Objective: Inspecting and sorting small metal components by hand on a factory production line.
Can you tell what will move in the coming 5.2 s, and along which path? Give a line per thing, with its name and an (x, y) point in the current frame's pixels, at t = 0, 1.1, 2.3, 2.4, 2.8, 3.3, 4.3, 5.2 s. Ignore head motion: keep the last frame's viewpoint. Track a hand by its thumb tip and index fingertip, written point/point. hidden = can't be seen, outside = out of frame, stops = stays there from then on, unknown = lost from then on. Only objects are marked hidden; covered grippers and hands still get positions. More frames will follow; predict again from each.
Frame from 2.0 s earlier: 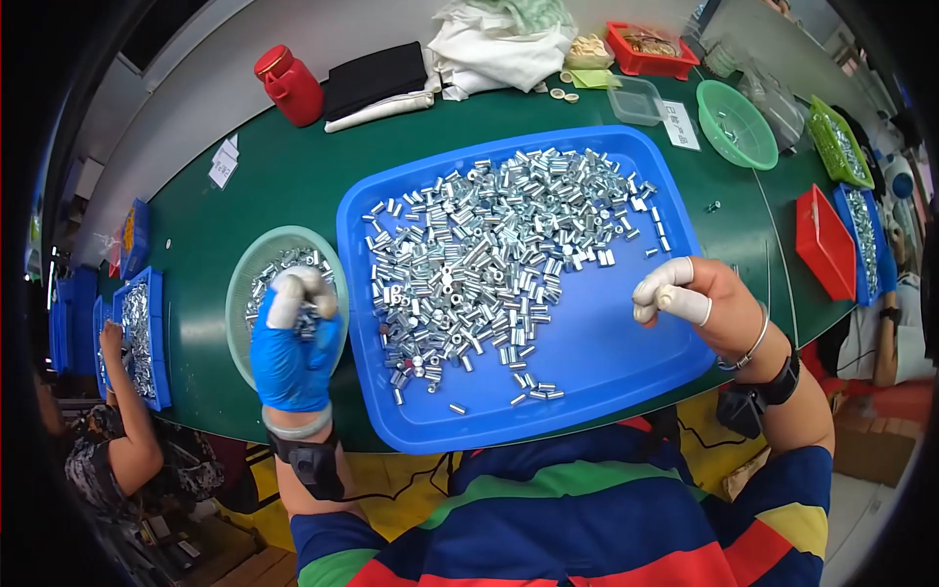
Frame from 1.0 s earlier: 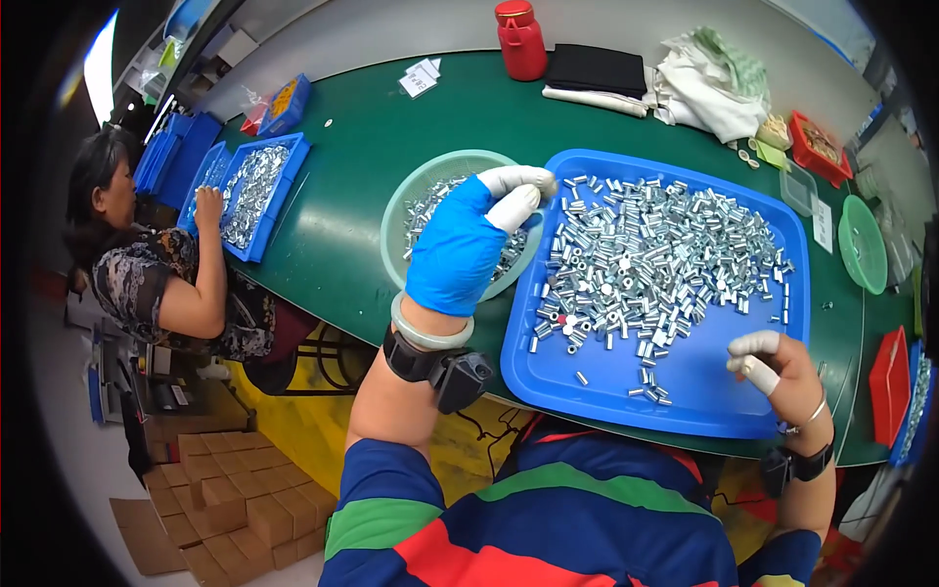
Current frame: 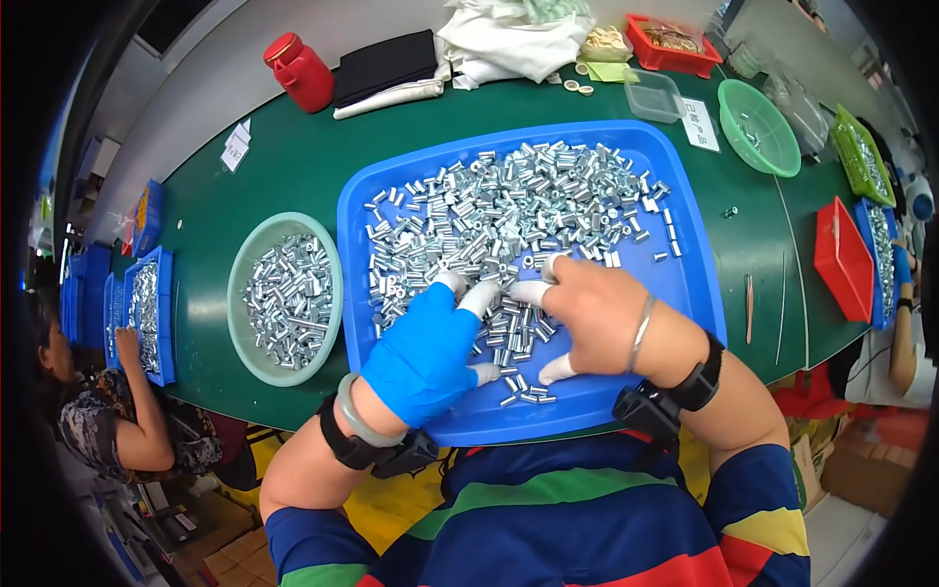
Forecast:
left hand: (489, 368)/(492, 293) (524, 341)/(525, 278) (531, 255)/(547, 238) (534, 257)/(549, 241) (541, 262)/(557, 243) unknown
right hand: (551, 344)/(533, 292) (621, 284)/(570, 262) (632, 346)/(641, 328) (633, 344)/(647, 330) (633, 362)/(655, 354) (620, 373)/(642, 361) (630, 367)/(626, 346) (653, 323)/(653, 308)

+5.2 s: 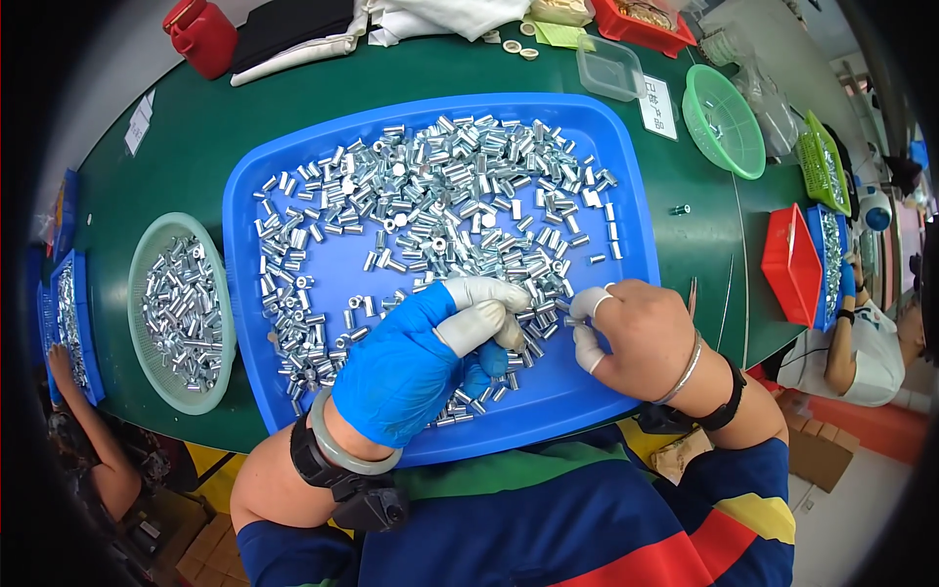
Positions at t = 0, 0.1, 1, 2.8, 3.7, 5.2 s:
small bunch of silver metal sleeves: (569, 320) (564, 310) (576, 358) hidden hidden hidden
left hand: (490, 309)/(519, 300) (490, 310)/(518, 299) (521, 338)/(549, 327) (494, 311)/(523, 312) (499, 317)/(527, 314) (533, 389)/(551, 358)
right hand: (585, 331)/(586, 314) (580, 321)/(579, 307) (580, 372)/(575, 352) (568, 342)/(566, 308) (569, 354)/(561, 326) (563, 360)/(557, 341)

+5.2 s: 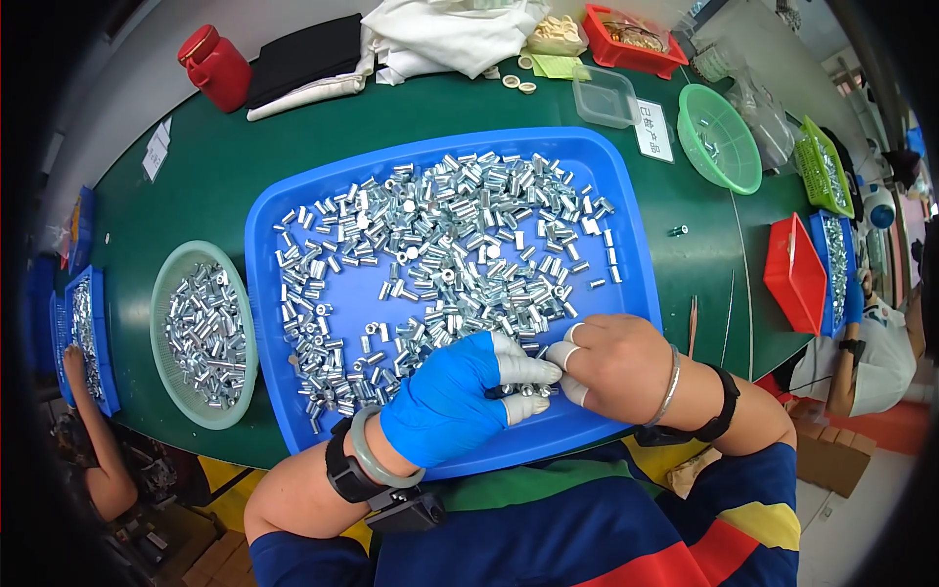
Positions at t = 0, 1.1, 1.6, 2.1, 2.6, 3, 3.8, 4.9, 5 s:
handful of silver metal sleeves: (525, 390) (537, 413) (539, 420) (541, 421) (523, 402) (516, 387) (522, 398) (490, 369) (488, 369)
small bunch of silver metal sleeves: (544, 354) (584, 381) (580, 398) (582, 403) (538, 416) hidden hidden hidden hidden
left hand: (538, 406)/(554, 377) (536, 436)/(567, 405) (539, 438)/(566, 411) (541, 439)/(566, 412) (537, 384)/(559, 368) (543, 404)/(548, 396) (543, 427)/(554, 403) (488, 321)/(524, 348) (491, 320)/(523, 343)
right hand: (568, 379)/(562, 362) (588, 388)/(587, 376) (580, 404)/(583, 390) (581, 413)/(580, 397) (554, 419)/(546, 401) (547, 395)/(536, 369) (678, 317)/(674, 296) (575, 389)/(570, 366) (565, 397)/(564, 378)

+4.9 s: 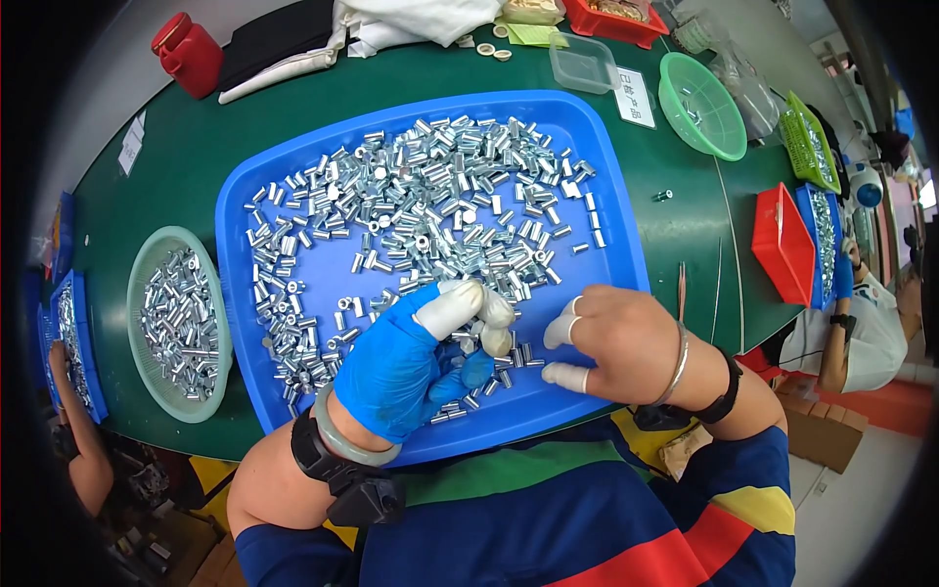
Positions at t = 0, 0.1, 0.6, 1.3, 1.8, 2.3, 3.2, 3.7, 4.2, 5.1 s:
handful of silver metal sleeves: (469, 340) (467, 341) (469, 346) (492, 384) (466, 363) (455, 352) (472, 366) (478, 377) stops
small bunch of silver metal sleeves: (525, 357) (525, 357) (521, 357) (571, 375) hidden hidden hidden hidden hidden hidden
small bunch of silver metal sleeves: hidden hidden hidden hidden hidden (563, 305) (572, 348) hidden hidden hidden
left hand: (465, 288)/(505, 316) (468, 288)/(504, 312) (483, 300)/(509, 313) (517, 335)/(542, 346) (475, 305)/(512, 330) (466, 294)/(492, 310) (493, 312)/(522, 321) (503, 327)/(531, 348) (488, 317)/(515, 332) (496, 327)/(520, 335)
right hand: (561, 363)/(555, 338) (552, 371)/(550, 351) (561, 363)/(551, 350) (568, 384)/(568, 367) (593, 284)/(594, 259) (567, 310)/(570, 298) (573, 358)/(566, 338) (585, 327)/(579, 296) (589, 280)/(583, 265) (588, 246)/(581, 233)

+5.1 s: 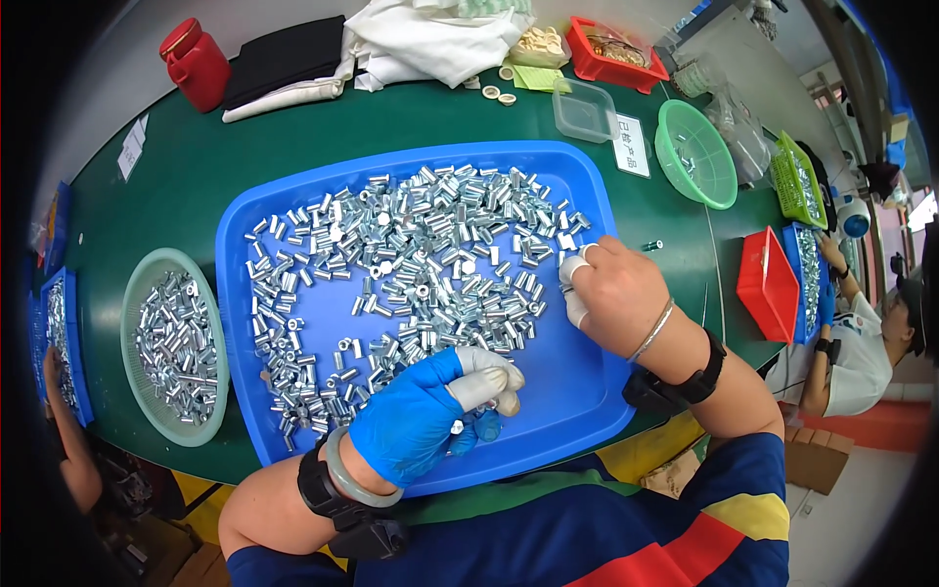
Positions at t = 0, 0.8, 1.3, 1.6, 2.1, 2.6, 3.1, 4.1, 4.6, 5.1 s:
small bunch of silver metal sleeves: (565, 286) (528, 405) hidden hidden hidden hidden hidden hidden hidden hidden
small bunch of silver metal sleeves: hidden hidden (586, 279) (586, 283) (577, 300) (561, 322) (557, 383) hidden hidden hidden
left hand: (492, 375)/(513, 381) (504, 366)/(534, 378) (491, 367)/(515, 384) (493, 370)/(514, 382) (493, 372)/(516, 381) (496, 372)/(518, 378) (501, 374)/(528, 386) (492, 368)/(520, 396) stops
right hand: (578, 292)/(573, 280) (545, 407)/(539, 395) (603, 301)/(604, 285) (597, 302)/(600, 289) (594, 299)/(595, 287) (582, 333)/(572, 318) (563, 392)/(549, 376) (594, 273)/(590, 248) (568, 279)/(577, 264) (566, 310)/(582, 301)

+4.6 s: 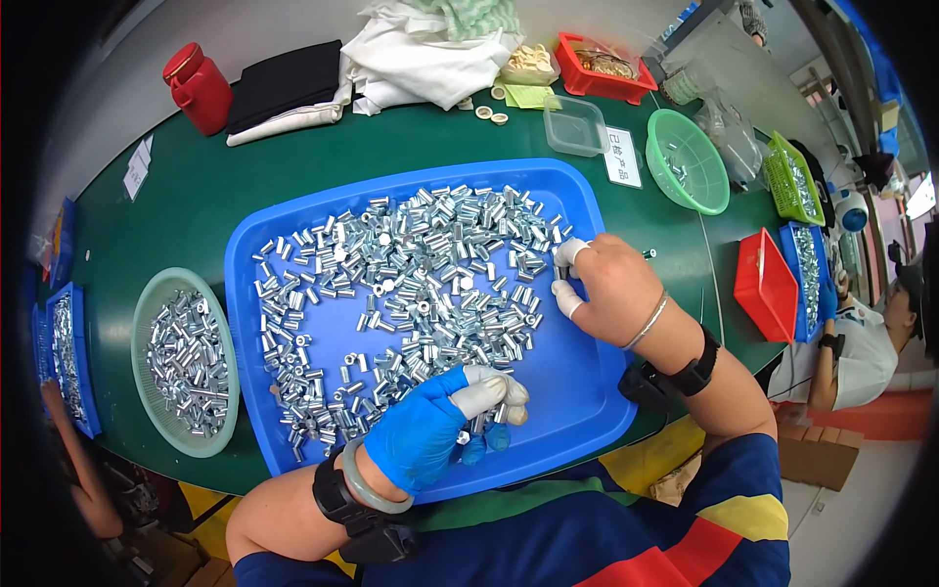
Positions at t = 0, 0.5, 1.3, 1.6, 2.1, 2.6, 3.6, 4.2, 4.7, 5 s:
small bunch of silver metal sleeves: hidden hidden (562, 305) (569, 301) (564, 364) (561, 386) hidden hidden hidden hidden
small bunch of silver metal sleeves: hidden hidden hidden hidden hidden hidden (557, 326) (555, 325) (565, 360) (544, 385)
right hand: (565, 291)/(573, 276) (563, 321)/(579, 312) (570, 319)/(564, 299) (581, 309)/(572, 294) (567, 369)/(566, 358) (564, 396)/(561, 380) (576, 337)/(560, 312) (565, 332)/(568, 323) (566, 370)/(567, 362) (556, 394)/(542, 376)

